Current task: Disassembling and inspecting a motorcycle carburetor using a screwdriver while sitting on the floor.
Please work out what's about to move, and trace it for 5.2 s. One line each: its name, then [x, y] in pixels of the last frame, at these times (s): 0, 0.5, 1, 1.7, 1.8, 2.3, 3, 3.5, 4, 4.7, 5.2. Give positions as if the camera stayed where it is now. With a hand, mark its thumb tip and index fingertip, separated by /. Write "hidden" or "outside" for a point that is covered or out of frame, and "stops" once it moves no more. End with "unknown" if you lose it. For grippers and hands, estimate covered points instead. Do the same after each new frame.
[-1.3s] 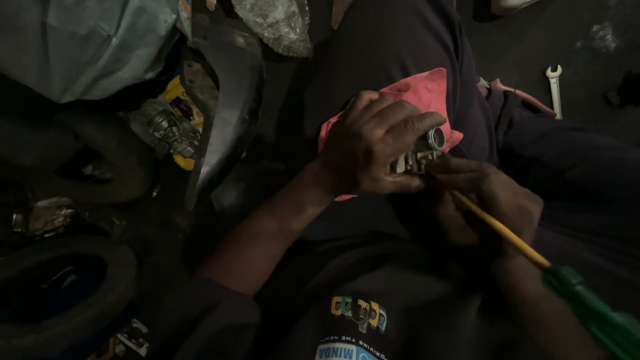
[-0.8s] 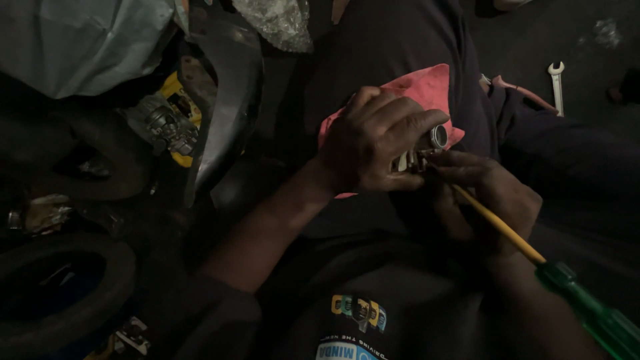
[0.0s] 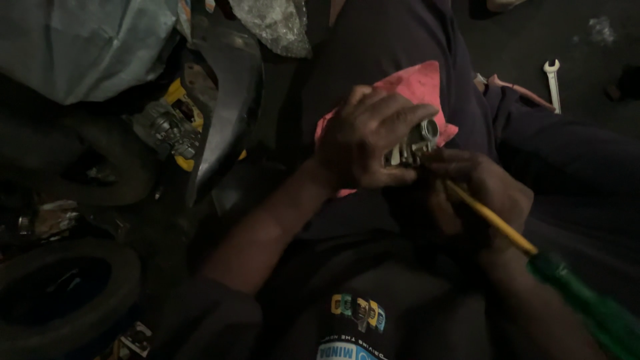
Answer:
metal carburetor: [412, 145] [413, 139] [425, 132] [428, 131] [428, 131] [430, 129] [444, 120] [432, 120] [428, 126] [437, 117] [431, 123]
green-handled screwdriver with yellow shaft: [533, 252] [562, 241] [596, 179] [586, 164] [583, 168] [582, 177] [578, 212] [573, 188] [509, 247] [470, 248] [564, 205]
red cloth rag: [411, 87] [415, 81] [447, 92] [453, 93] [453, 93] [460, 98] [371, 194] [363, 189] [360, 188] [362, 184] [359, 181]
left hand: [426, 180]/[430, 110] [426, 178]/[433, 105] [430, 174]/[439, 97] [432, 174]/[443, 98] [433, 174]/[444, 98] [435, 174]/[453, 94] [461, 161]/[473, 73] [436, 158]/[460, 82] [431, 156]/[453, 88] [434, 140]/[455, 82] [428, 153]/[457, 88]
right hand: [428, 168]/[436, 161] [446, 168]/[454, 161] [471, 148]/[474, 140] [460, 145]/[460, 135] [460, 143]/[460, 133] [460, 139]/[462, 130] [475, 143]/[487, 133] [457, 146]/[462, 131] [439, 175]/[439, 160] [427, 165]/[430, 146] [441, 171]/[443, 154]

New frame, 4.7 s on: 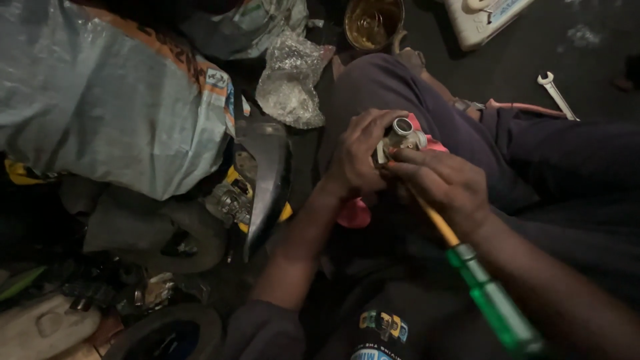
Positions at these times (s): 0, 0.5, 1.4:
green-handled screwdriver with yellow shaft: [455, 245] [525, 184] [476, 221]
right hand: [396, 182]/[389, 165] [410, 184]/[403, 169] [400, 167]/[399, 155]

